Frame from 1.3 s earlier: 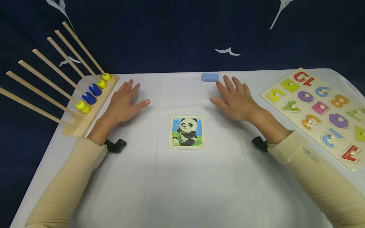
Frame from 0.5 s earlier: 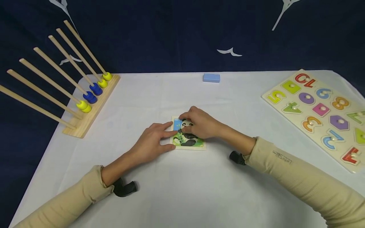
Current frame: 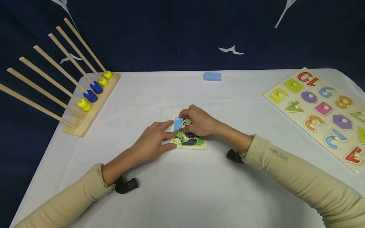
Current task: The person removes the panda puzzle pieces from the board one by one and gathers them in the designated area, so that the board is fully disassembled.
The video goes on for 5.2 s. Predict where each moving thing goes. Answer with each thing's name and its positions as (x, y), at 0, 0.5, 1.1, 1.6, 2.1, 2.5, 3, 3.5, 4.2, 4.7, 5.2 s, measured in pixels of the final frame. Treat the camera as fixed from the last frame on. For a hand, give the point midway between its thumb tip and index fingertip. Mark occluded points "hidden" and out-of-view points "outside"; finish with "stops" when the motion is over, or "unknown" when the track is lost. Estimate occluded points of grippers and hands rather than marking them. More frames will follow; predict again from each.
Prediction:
blue sky corner puzzle piece: (179, 123) (179, 122) (179, 122) (179, 122) (179, 122) (179, 121) (185, 120) (200, 118) (222, 123) stops
right hand: (185, 125) (185, 125) (185, 121) (185, 122) (185, 121) (186, 120) (192, 120) (206, 119) (227, 124) stops

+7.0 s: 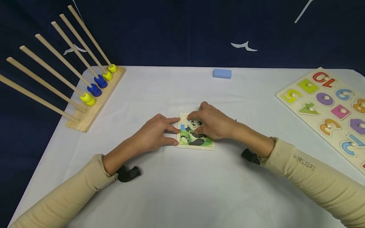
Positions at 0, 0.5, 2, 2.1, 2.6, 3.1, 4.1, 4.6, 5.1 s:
panda face puzzle piece: (196, 123) (196, 122) (197, 120) (198, 120) (212, 119) (237, 120) (247, 124) stops
right hand: (195, 127) (195, 126) (202, 120) (203, 120) (219, 119) (243, 121) (253, 125) stops

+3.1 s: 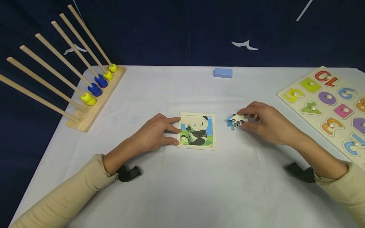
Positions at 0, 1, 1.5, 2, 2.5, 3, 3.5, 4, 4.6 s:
panda face puzzle piece: (238, 120) (248, 123) stops
right hand: (243, 121) (254, 125) (252, 125) (252, 125) (248, 120) (221, 124) (208, 129) (209, 129) (208, 125)

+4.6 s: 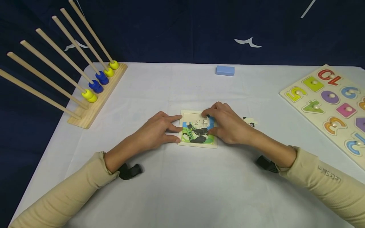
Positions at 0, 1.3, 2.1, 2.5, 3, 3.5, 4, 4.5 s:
panda ear and sky puzzle piece: (209, 120) (211, 119) (234, 125) (247, 126) (264, 126) (265, 123) (263, 123) (262, 122)
right hand: (210, 124) (215, 118) (237, 126) (250, 127) (266, 128) (267, 125) (267, 124) (263, 121)

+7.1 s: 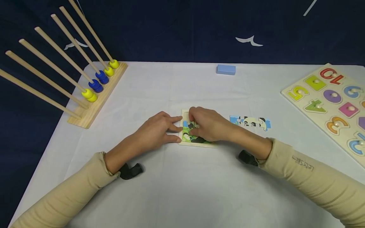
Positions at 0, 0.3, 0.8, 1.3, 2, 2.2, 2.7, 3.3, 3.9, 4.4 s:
bamboo and paw puzzle piece: (188, 127) (188, 127) (189, 127) (188, 126) (192, 127) (196, 128) (213, 129) (235, 131) stops
right hand: (194, 129) (194, 129) (193, 128) (193, 128) (198, 130) (203, 131) (219, 132) (241, 134) stops

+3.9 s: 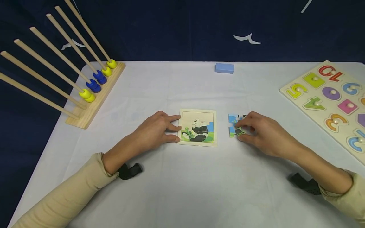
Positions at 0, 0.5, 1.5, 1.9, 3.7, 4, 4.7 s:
right hand: (242, 134) (242, 134) (242, 134) (239, 131) (202, 128) stops

